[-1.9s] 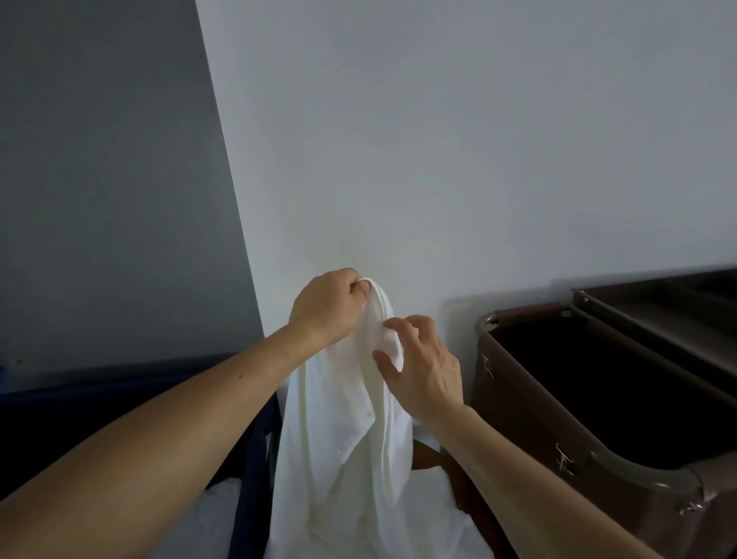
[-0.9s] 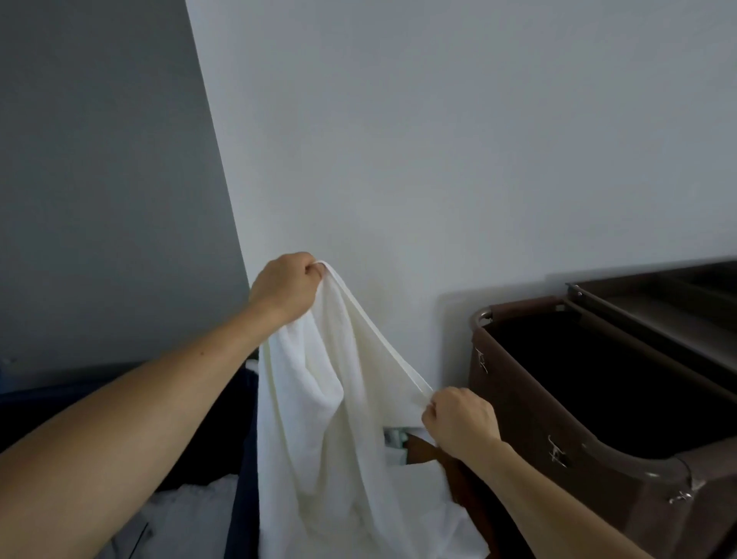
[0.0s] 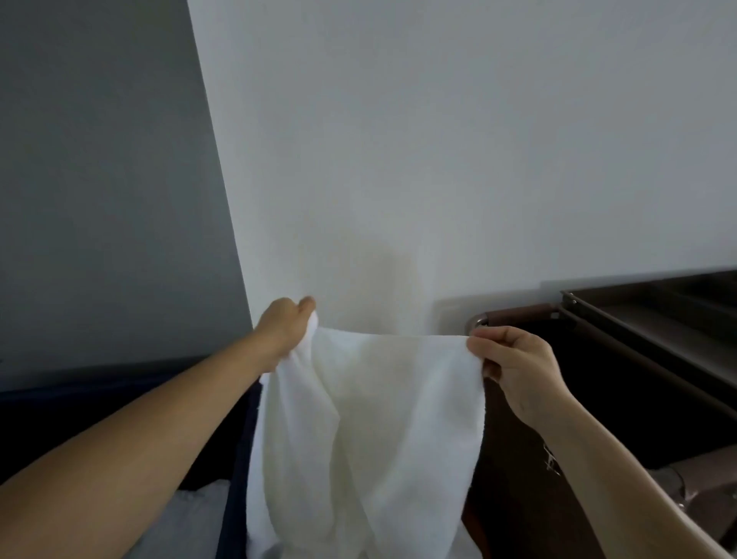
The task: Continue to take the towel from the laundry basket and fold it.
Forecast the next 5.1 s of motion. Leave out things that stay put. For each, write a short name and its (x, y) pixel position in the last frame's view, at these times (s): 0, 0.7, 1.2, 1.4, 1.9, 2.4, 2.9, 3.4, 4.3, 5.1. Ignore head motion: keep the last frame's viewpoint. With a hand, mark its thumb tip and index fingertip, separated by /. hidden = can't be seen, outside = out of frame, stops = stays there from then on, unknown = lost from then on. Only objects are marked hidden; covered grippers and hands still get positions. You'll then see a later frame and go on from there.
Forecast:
white towel: (366, 438) (385, 485) (379, 479) (366, 457) (350, 426) (337, 423) (318, 306) (338, 254) (363, 285) (360, 265)
left hand: (312, 300)/(306, 326) (381, 344)/(387, 369) (380, 361)/(375, 382) (349, 327)/(347, 340) (309, 261)/(314, 264) (295, 259)/(302, 265) (187, 143)/(191, 152) (151, 98)/(168, 108) (202, 122)/(216, 140) (209, 105)/(219, 118)
right hand: (465, 345)/(469, 340) (406, 365)/(391, 353) (404, 373)/(384, 335) (398, 382)/(386, 352) (399, 440)/(401, 406) (399, 441)/(396, 421) (450, 206)/(453, 212) (444, 70)/(450, 39) (485, 102)/(493, 103) (470, 111)/(477, 113)

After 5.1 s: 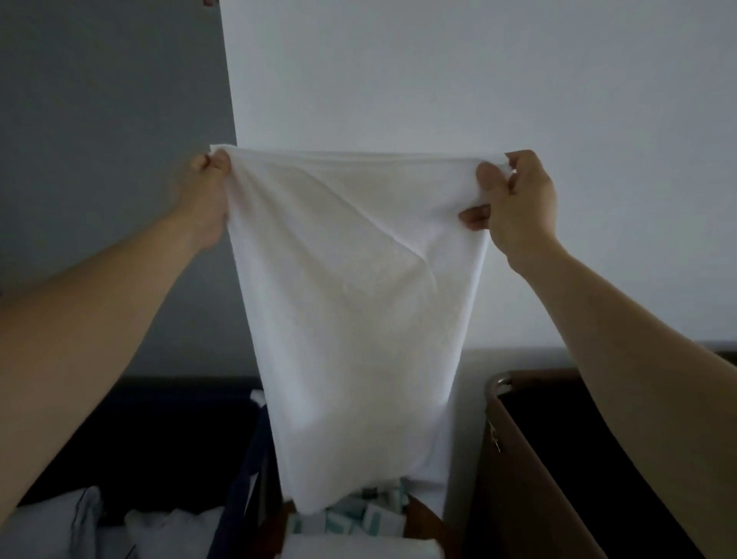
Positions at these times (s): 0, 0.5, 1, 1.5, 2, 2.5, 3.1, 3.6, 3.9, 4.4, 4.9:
white towel: (357, 323) (330, 492) outside outside outside outside outside outside outside (362, 522) outside
left hand: (221, 153)/(229, 166) (112, 401)/(133, 413) outside (261, 542)/(262, 553) outside (286, 554)/(278, 556) outside outside outside (273, 486)/(265, 491) outside
right hand: (487, 167)/(494, 171) (503, 426)/(515, 420) outside outside outside (436, 552)/(448, 551) outside outside outside (428, 488)/(440, 490) outside

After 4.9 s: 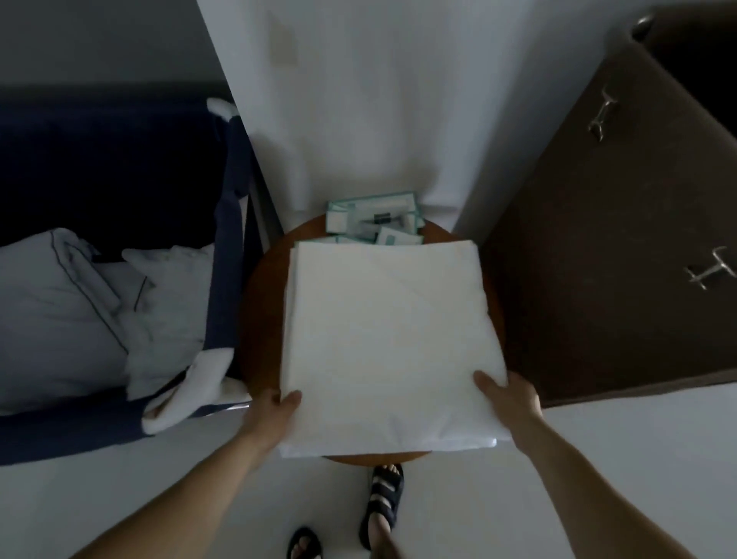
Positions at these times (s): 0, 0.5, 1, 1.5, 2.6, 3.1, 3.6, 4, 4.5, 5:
white towel: (389, 343) (389, 342) (391, 345) (393, 323) stops
white towel: (173, 328) (173, 328) (173, 328) (173, 328) (173, 328) (188, 319) (68, 302) (9, 239) outside outside
left hand: (298, 391)/(291, 393) (286, 377)/(283, 389) (337, 391)/(318, 348) (354, 395)/(345, 351) (115, 319)/(112, 304) (158, 344)/(153, 324) (107, 325)/(105, 281) (39, 208)/(18, 173) outside outside
right hand: (474, 372)/(489, 376) (477, 367)/(492, 377) (454, 371)/(479, 339) (419, 385)/(430, 345) (176, 331)/(193, 295) (215, 333)/(226, 310) (81, 286)/(87, 283) outside/(35, 107) outside unknown

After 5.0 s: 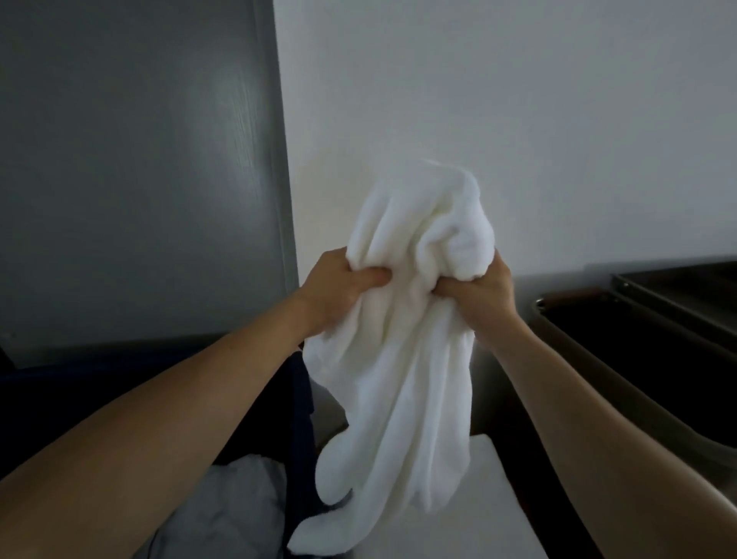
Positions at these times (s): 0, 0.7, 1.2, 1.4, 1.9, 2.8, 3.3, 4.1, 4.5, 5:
white towel: (401, 352) (479, 426) (443, 426) (449, 454) (501, 462) (496, 462) (504, 472) (512, 478) (508, 481) (539, 442)
left hand: (394, 273)/(391, 260) (445, 365)/(431, 356) (427, 286)/(418, 294) (416, 320)/(417, 324) (512, 400)/(505, 342) (451, 396)/(441, 387) (460, 363)/(470, 378) (485, 327)/(500, 336) (485, 360)/(471, 323) (493, 358)/(494, 336)
right hand: (432, 284)/(457, 237) (507, 398)/(489, 343) (470, 433)/(477, 320) (452, 417)/(453, 345) (473, 320)/(482, 342) (496, 359)/(509, 372) (479, 339)/(487, 352) (486, 339)/(503, 339) (487, 340)/(496, 341) (522, 244)/(535, 250)

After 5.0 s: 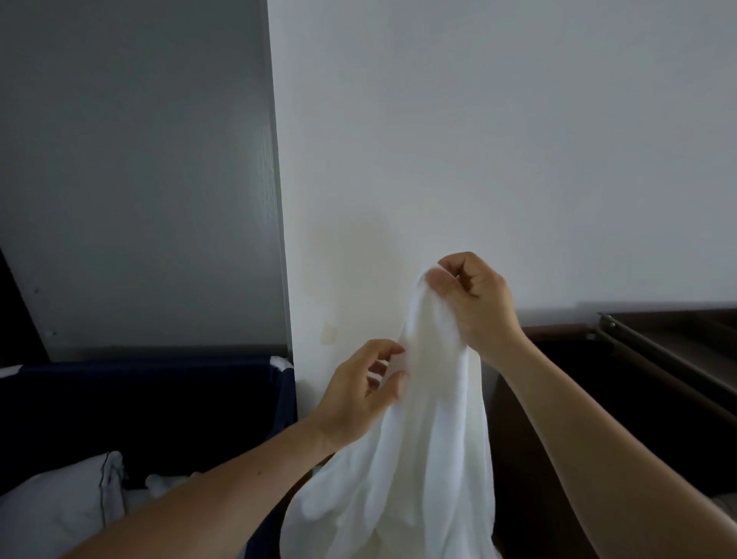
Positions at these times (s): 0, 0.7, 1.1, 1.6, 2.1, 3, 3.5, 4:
white towel: (420, 444) (436, 420) (437, 418) (433, 409) (428, 431) (444, 408) (466, 409) (454, 399)
left hand: (405, 369)/(407, 350) (391, 399)/(391, 414) (381, 412)/(383, 419) (353, 396)/(353, 389) (386, 323)/(396, 321) (380, 412)/(377, 398) (309, 402)/(313, 405) (276, 362)/(281, 362)
right hand: (428, 269)/(434, 274) (469, 213)/(471, 221) (475, 214)/(478, 222) (496, 212)/(496, 218) (438, 316)/(438, 298) (449, 267)/(461, 275) (515, 259)/(527, 268) (518, 256)/(527, 266)

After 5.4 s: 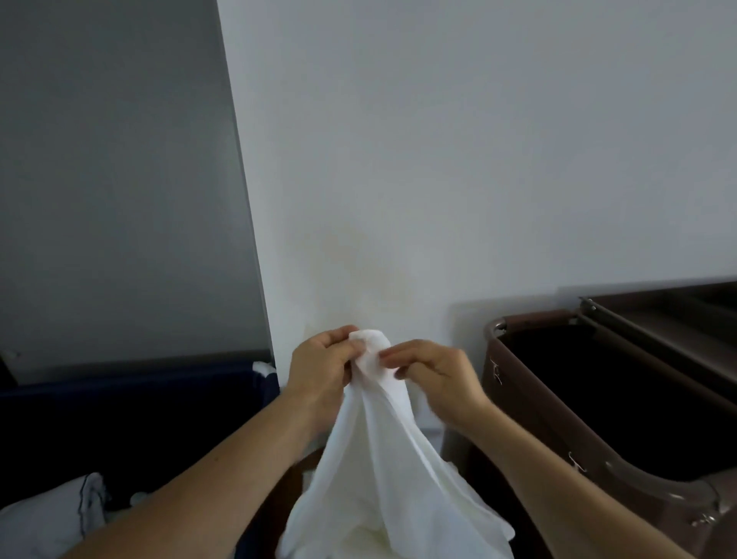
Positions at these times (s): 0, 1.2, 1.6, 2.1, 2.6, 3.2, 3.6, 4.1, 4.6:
white towel: (386, 473) (366, 368) (355, 367) (338, 379) (338, 378) (365, 337) (368, 311) (364, 340) (383, 375)
left hand: (360, 344)/(361, 329) (323, 187)/(322, 191) (315, 177)/(313, 179) (254, 206)/(250, 213) (249, 221)/(251, 223) (223, 167)/(223, 169) (189, 126)/(189, 130) (216, 185)/(234, 203) (269, 231)/(281, 236)
right hand: (412, 367)/(385, 353) (443, 351)/(451, 319) (448, 374)/(451, 365) (446, 341)/(443, 347) (458, 358)/(469, 347) (495, 185)/(500, 191) (532, 93)/(532, 106) (524, 157)/(519, 181) (497, 223)/(495, 232)

